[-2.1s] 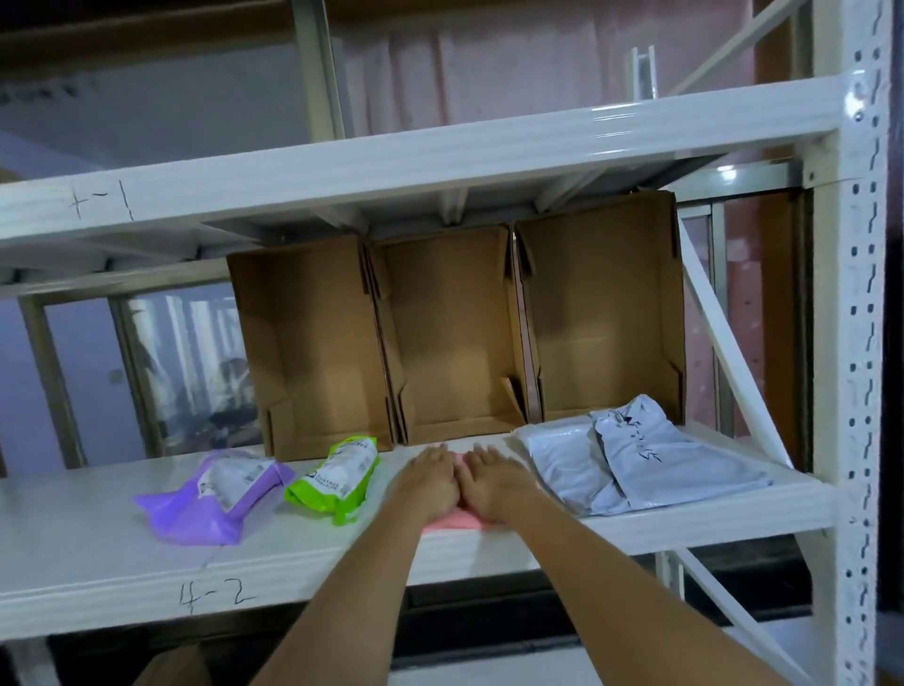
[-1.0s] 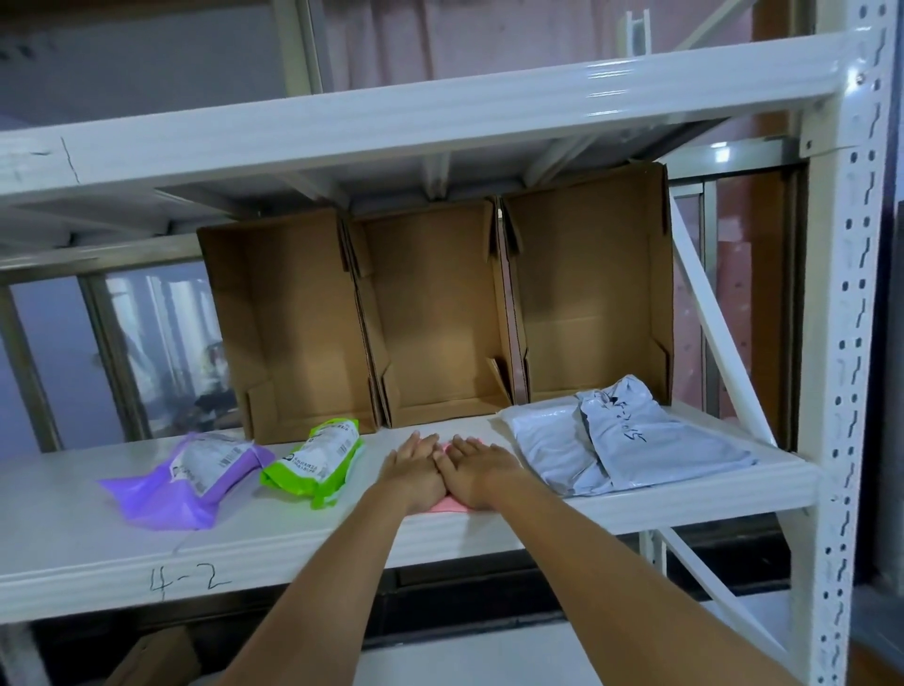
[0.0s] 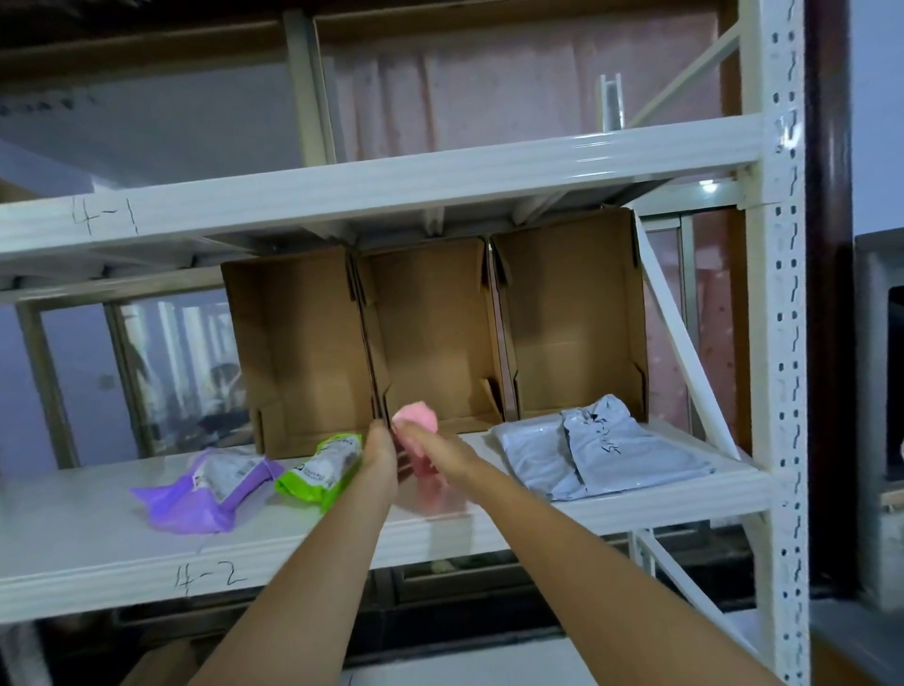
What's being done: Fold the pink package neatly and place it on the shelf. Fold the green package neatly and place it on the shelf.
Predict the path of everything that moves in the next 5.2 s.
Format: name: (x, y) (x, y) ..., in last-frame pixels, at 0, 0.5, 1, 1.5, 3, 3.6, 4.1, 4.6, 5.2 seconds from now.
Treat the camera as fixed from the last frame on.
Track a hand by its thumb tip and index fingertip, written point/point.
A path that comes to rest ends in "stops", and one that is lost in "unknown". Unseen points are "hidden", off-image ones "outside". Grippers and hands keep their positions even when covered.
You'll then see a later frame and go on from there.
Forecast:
pink mailer package: (421, 450) (466, 468) (477, 464) (486, 465) stops
green mailer package: (321, 471) (321, 471) (321, 471) (318, 472) (347, 485) (350, 476) (350, 481) stops
left hand: (420, 433)/(444, 447) (483, 476)/(478, 485) (455, 453)/(448, 442) (302, 484)/(302, 472) (280, 501)/(286, 493) (285, 503)/(287, 498) (330, 422)/(333, 438) (358, 498)/(364, 463) (360, 494)/(360, 466)
right hand: (394, 420)/(410, 453) (487, 460)/(493, 451) (504, 443)/(506, 433) (337, 497)/(359, 477) (416, 456)/(412, 452) (402, 446)/(397, 447) (375, 415)/(386, 430) (343, 461)/(356, 449) (350, 477)/(359, 473)

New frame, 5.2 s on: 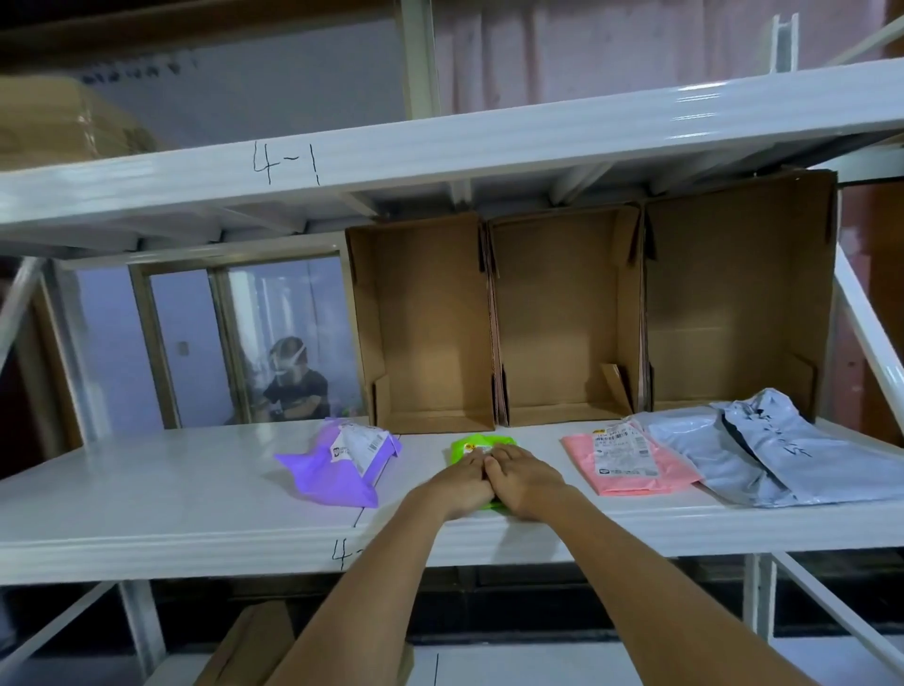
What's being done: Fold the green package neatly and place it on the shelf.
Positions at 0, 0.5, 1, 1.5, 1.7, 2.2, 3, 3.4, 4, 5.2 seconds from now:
green mailer package: (486, 467) (493, 475) (487, 482) (488, 482) (490, 482) (484, 481) (482, 475) (480, 459) (512, 466) (498, 486)
left hand: (501, 479)/(491, 449) (481, 456)/(474, 431) (486, 457)/(479, 439) (483, 469)/(475, 446) (482, 456)/(469, 439) (477, 462)/(467, 450) (469, 461)/(447, 464) (445, 426)/(461, 439) (502, 460)/(517, 461) (501, 465)/(501, 460)
right hand: (489, 461)/(489, 456) (489, 439)/(492, 429) (487, 445)/(486, 437) (488, 450)/(487, 449) (490, 448)/(489, 443) (486, 456)/(492, 454) (487, 470)/(506, 447) (462, 425)/(496, 443) (563, 430)/(565, 439) (499, 450)/(507, 457)

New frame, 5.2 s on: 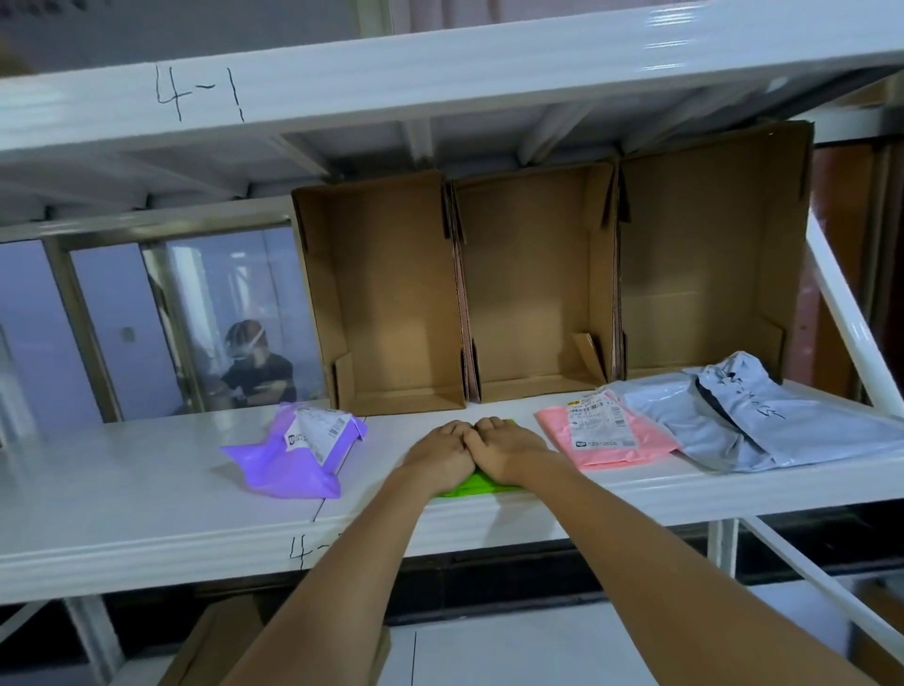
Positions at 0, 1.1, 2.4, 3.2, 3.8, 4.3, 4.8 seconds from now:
green mailer package: (472, 465) (477, 451) (475, 459) (475, 456) (497, 450) (482, 460) (482, 467)
left hand: (475, 444)/(474, 438) (476, 482)/(441, 441) (463, 446)/(458, 427) (443, 419)/(425, 428) (494, 452)/(495, 438) (479, 443)/(469, 411) (483, 447)/(473, 429)
right hand: (472, 428)/(480, 434) (479, 467)/(511, 426) (479, 427)/(493, 416) (474, 440)/(492, 444) (531, 430)/(534, 423) (489, 442)/(484, 416) (489, 434)/(486, 423)

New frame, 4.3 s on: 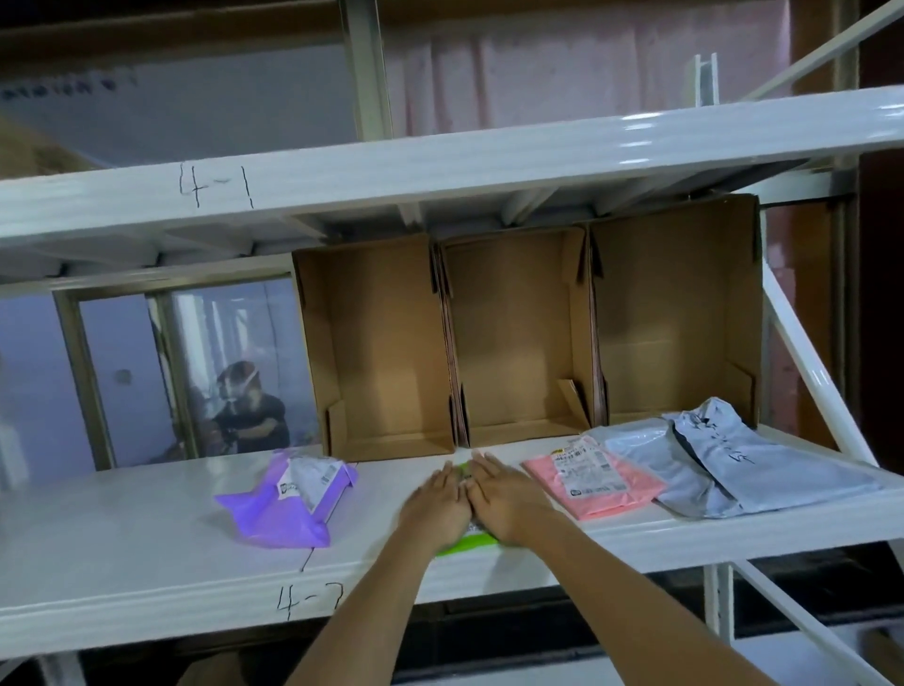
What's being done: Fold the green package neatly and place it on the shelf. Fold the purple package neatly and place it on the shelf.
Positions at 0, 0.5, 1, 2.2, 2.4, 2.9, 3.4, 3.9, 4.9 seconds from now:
green mailer package: (468, 509) (468, 516) (471, 510) (480, 499) (500, 497) (525, 485) (520, 498) stops
purple mailer package: (288, 499) (288, 499) (288, 499) (288, 499) (288, 499) (288, 499) (288, 499) (297, 504) (379, 493)
left hand: (465, 492)/(456, 460) (469, 496)/(460, 477) (462, 498)/(451, 474) (478, 501)/(447, 496) (496, 495)/(469, 487) (541, 500)/(512, 468) (440, 478)/(416, 470) (234, 506)/(223, 495) (281, 499)/(293, 479)
right hand: (473, 491)/(469, 465) (473, 483)/(472, 472) (473, 484)/(472, 470) (494, 482)/(499, 479) (517, 478)/(509, 459) (554, 489)/(551, 480) (514, 462)/(513, 448) (325, 515)/(324, 508) (461, 466)/(458, 467)

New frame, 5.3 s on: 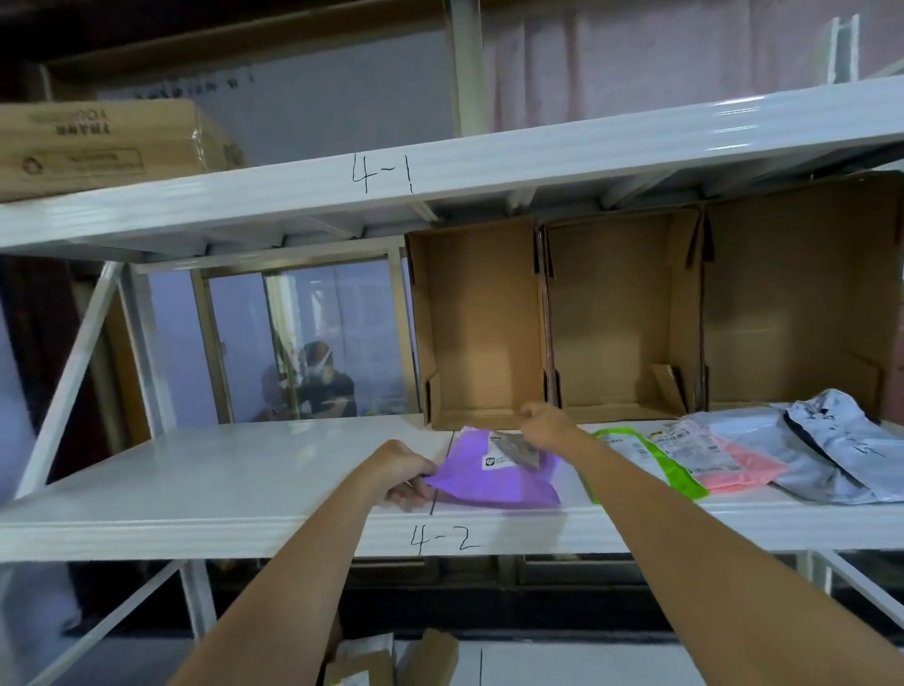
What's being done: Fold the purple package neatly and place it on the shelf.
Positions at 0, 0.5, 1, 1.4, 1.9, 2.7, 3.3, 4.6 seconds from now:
left hand: (432, 473)/(428, 483) (486, 444)/(481, 444) (486, 452)/(481, 432) (491, 455)/(487, 440) (490, 456)/(488, 448) (489, 464)/(485, 448) (492, 466)/(488, 434) (489, 466)/(473, 444)
right hand: (521, 422)/(519, 427) (499, 421)/(501, 426) (493, 447)/(502, 430) (492, 449)/(500, 442) (492, 451)/(498, 448) (494, 455)/(497, 448) (485, 446)/(492, 442) (492, 437)/(495, 443)

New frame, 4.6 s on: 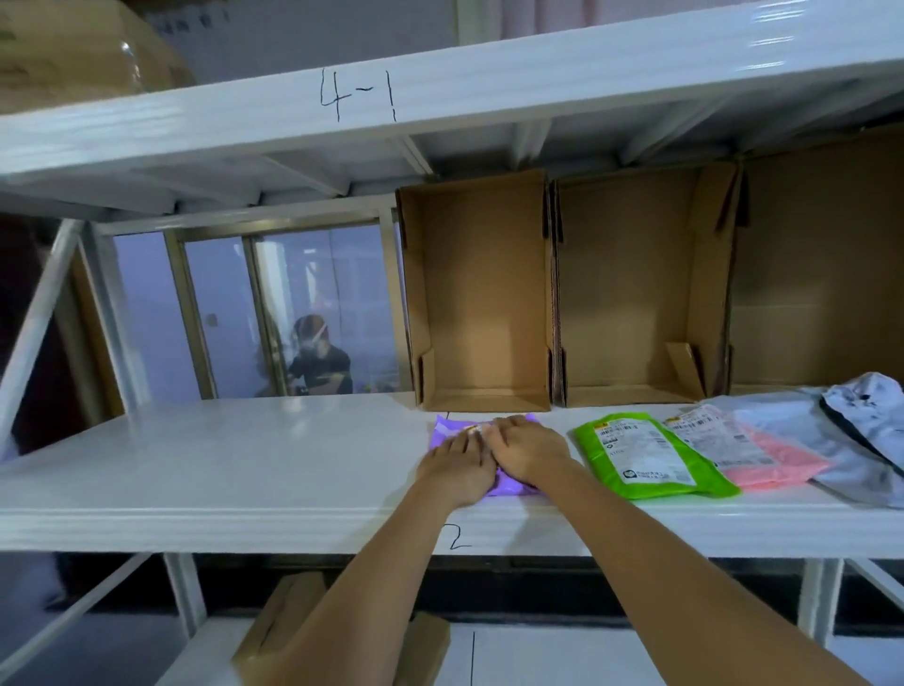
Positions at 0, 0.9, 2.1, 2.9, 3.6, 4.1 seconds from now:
left hand: (485, 453)/(468, 428) (476, 421)/(465, 421) (479, 456)/(464, 435) (472, 468)/(460, 444) (484, 439)/(483, 423) (484, 461)/(484, 436)
right hand: (489, 421)/(493, 427) (494, 409)/(502, 413) (492, 417)/(516, 430) (486, 480)/(500, 433) (493, 433)/(494, 419) (492, 433)/(498, 435)

